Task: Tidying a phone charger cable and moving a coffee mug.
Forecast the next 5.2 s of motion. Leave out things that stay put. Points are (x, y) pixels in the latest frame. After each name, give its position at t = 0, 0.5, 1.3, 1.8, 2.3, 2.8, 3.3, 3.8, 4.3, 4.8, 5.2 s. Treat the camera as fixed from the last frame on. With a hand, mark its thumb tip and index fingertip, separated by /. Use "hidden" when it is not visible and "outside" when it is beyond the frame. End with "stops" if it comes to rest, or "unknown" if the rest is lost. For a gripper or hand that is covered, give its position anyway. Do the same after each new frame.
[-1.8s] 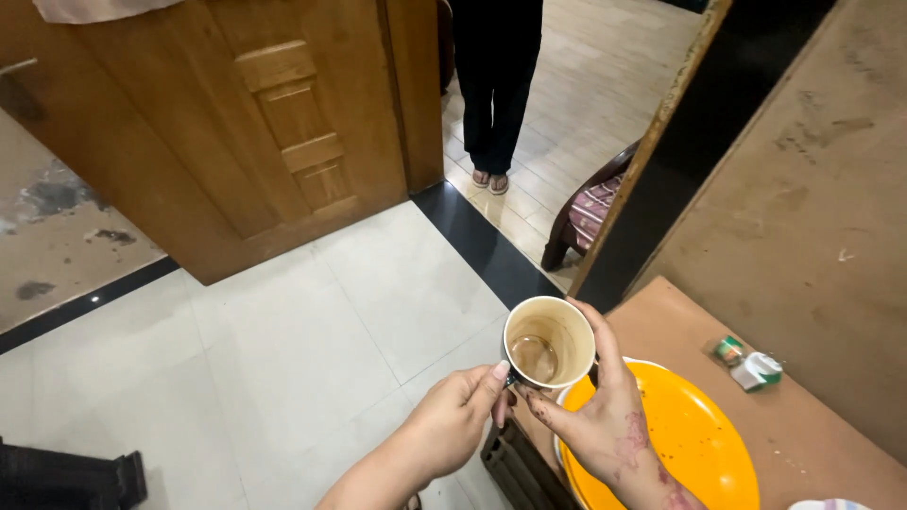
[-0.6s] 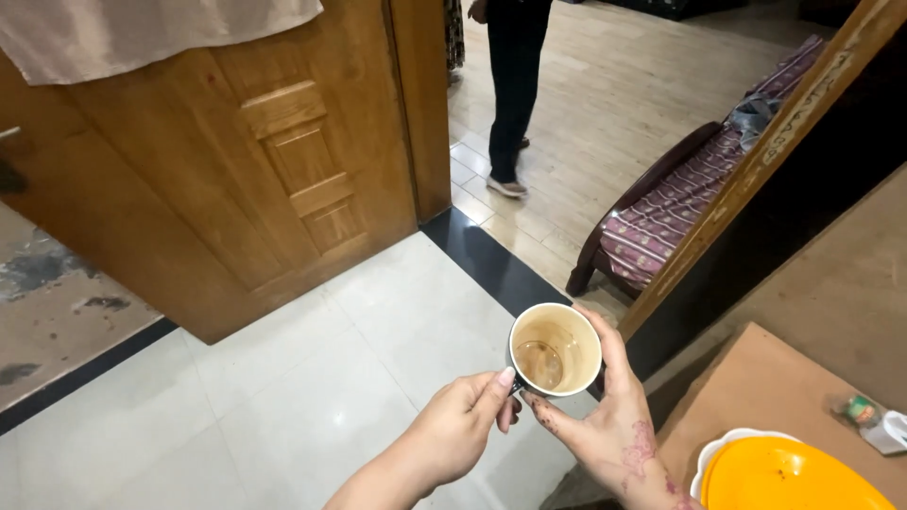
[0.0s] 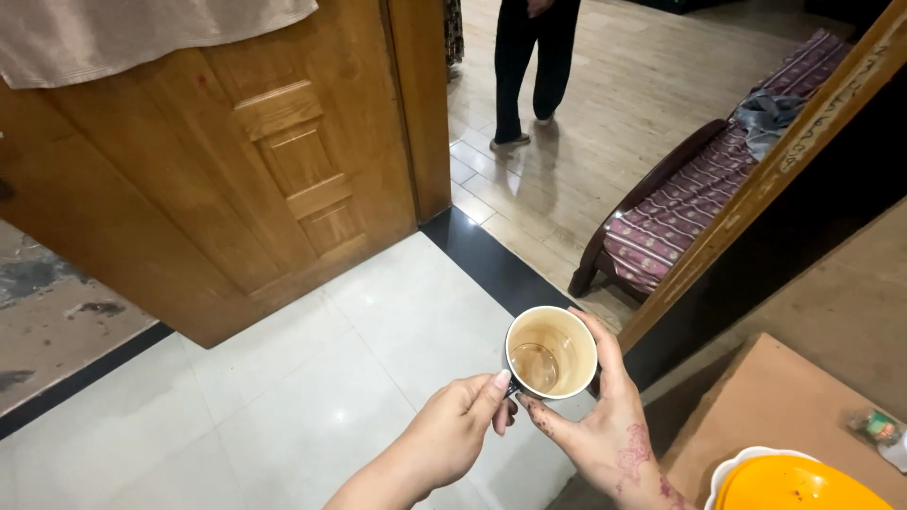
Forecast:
dark coffee mug with cream interior: (550, 354) (549, 339) (527, 270) (512, 205) (520, 153) (526, 113) (539, 87) (569, 76) (612, 56) (627, 45) (632, 40)
left hand: (504, 376)/(499, 428) (504, 357)/(499, 407) (486, 288)/(482, 332) (477, 223)/(474, 260) (488, 173)/(486, 207) (494, 127)/(487, 159) (507, 98)/(495, 127) (540, 84)/(527, 111) (583, 66)/(573, 91) (600, 55)/(592, 79) (604, 51)/(596, 72)
right hand: (525, 403)/(569, 311) (525, 383)/(571, 295) (505, 304)/(542, 230) (494, 235)/(524, 171) (504, 179)/(534, 123) (505, 133)/(542, 84) (517, 104)/(557, 62) (548, 90)/(588, 56) (592, 72)/(627, 38) (610, 58)/(641, 25) (614, 50)/(645, 20)

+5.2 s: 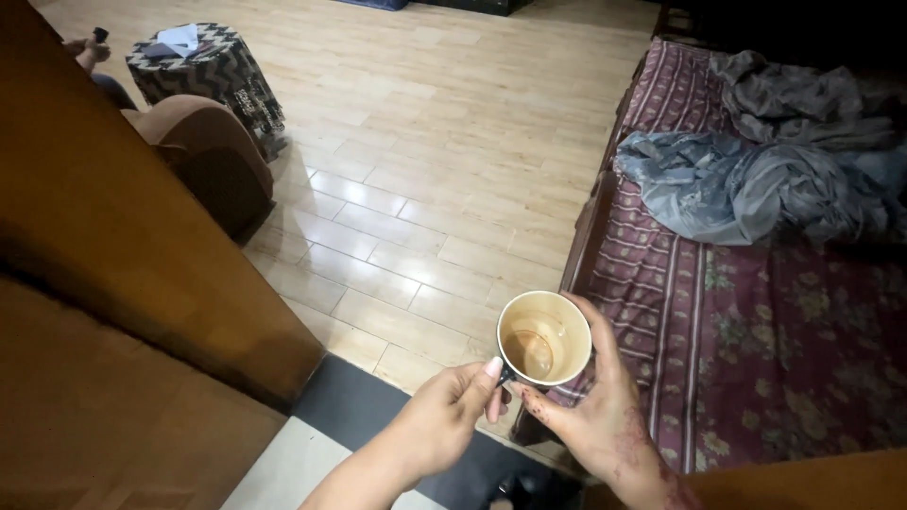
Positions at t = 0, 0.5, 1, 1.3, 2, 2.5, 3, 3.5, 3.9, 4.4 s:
dark coffee mug with cream interior: (544, 340) (536, 314) (527, 297) (518, 294) (504, 283) (500, 279) (506, 273) (513, 264) (515, 240) (536, 194)
left hand: (494, 365)/(492, 415) (492, 337)/(489, 386) (483, 321)/(479, 368) (476, 313)/(472, 360) (462, 303)/(455, 347) (458, 296)/(451, 339) (465, 290)/(458, 332) (470, 277)/(462, 321) (476, 254)/(470, 295) (503, 211)/(502, 245)
right hand: (517, 388)/(561, 299) (514, 358)/(555, 275) (506, 342)/(544, 260) (496, 335)/(537, 256) (479, 323)/(523, 250) (473, 318)/(520, 247) (481, 311)/(526, 240) (485, 300)/(530, 231) (493, 273)/(531, 209) (518, 226)/(553, 166)

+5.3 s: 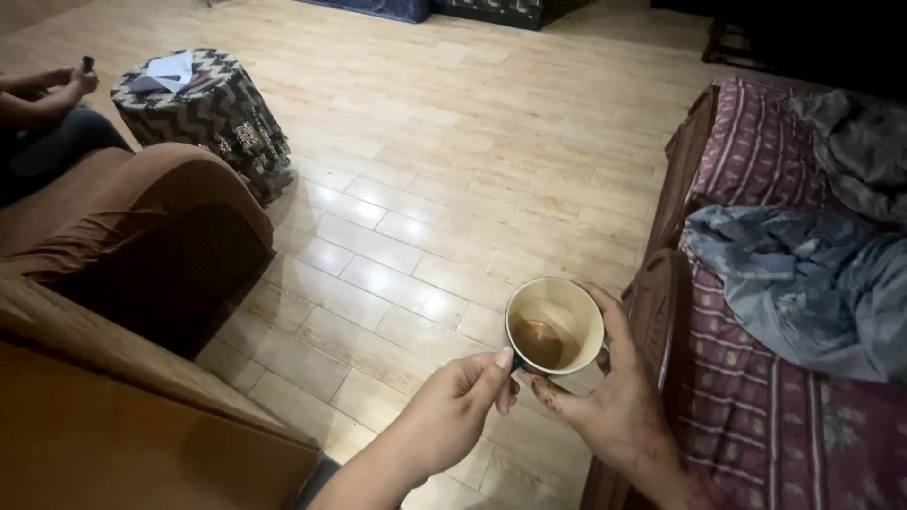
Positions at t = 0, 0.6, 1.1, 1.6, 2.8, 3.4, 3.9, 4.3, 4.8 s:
dark coffee mug with cream interior: (554, 327) (535, 233) (475, 160) (486, 134) (475, 71) (479, 45) (457, 31) (416, 19) outside
left hand: (507, 356)/(506, 408) (494, 254)/(494, 293) (441, 178)/(444, 213) (454, 149)/(462, 179) (448, 80)/(455, 108) (456, 58)/(464, 83) (437, 47)/(447, 68) (400, 36)/(410, 54) (341, 13)/(352, 34)
right hand: (527, 383)/(574, 285) (514, 276)/(556, 196) (455, 195)/(495, 132) (461, 157)/(501, 103) (458, 94)/(487, 50) (465, 69)/(489, 27) (445, 49)/(463, 9) (406, 33)/outside (350, 12)/outside

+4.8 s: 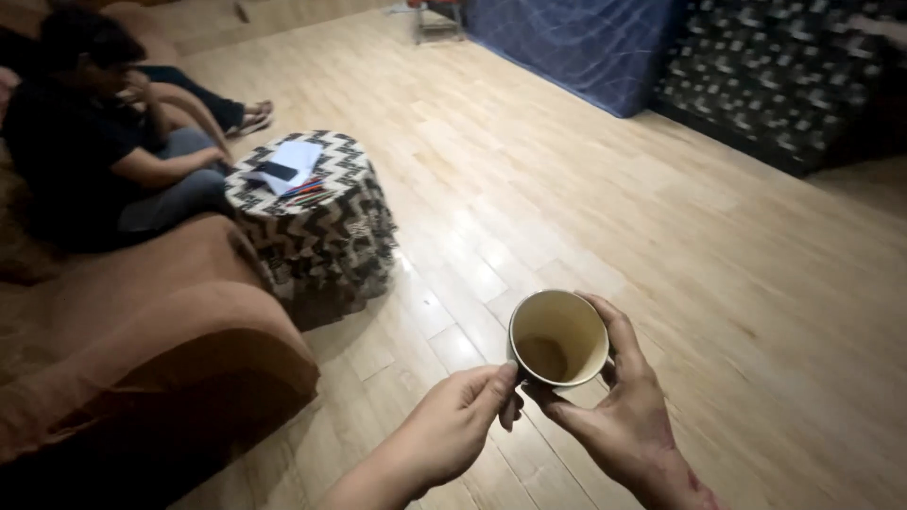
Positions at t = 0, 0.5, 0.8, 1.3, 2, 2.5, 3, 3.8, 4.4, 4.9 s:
dark coffee mug with cream interior: (558, 340) (485, 266) (448, 245) (439, 225) (432, 213) (416, 209) (422, 231) (439, 255) (455, 239) (448, 226)
left hand: (512, 372)/(517, 416) (447, 295)/(453, 345) (416, 279)/(427, 321) (411, 264)/(425, 299) (411, 246)/(419, 279) (400, 239)/(409, 265) (414, 264)/(423, 280) (437, 285)/(444, 298) (457, 286)/(441, 289) (456, 257)/(428, 252)
right hand: (531, 395)/(576, 293) (470, 313)/(491, 221) (440, 289)/(452, 203) (433, 264)/(439, 185) (427, 237)/(432, 173) (411, 230)/(415, 175) (420, 238)/(419, 196) (442, 259)/(432, 224) (468, 261)/(456, 214) (463, 253)/(450, 202)

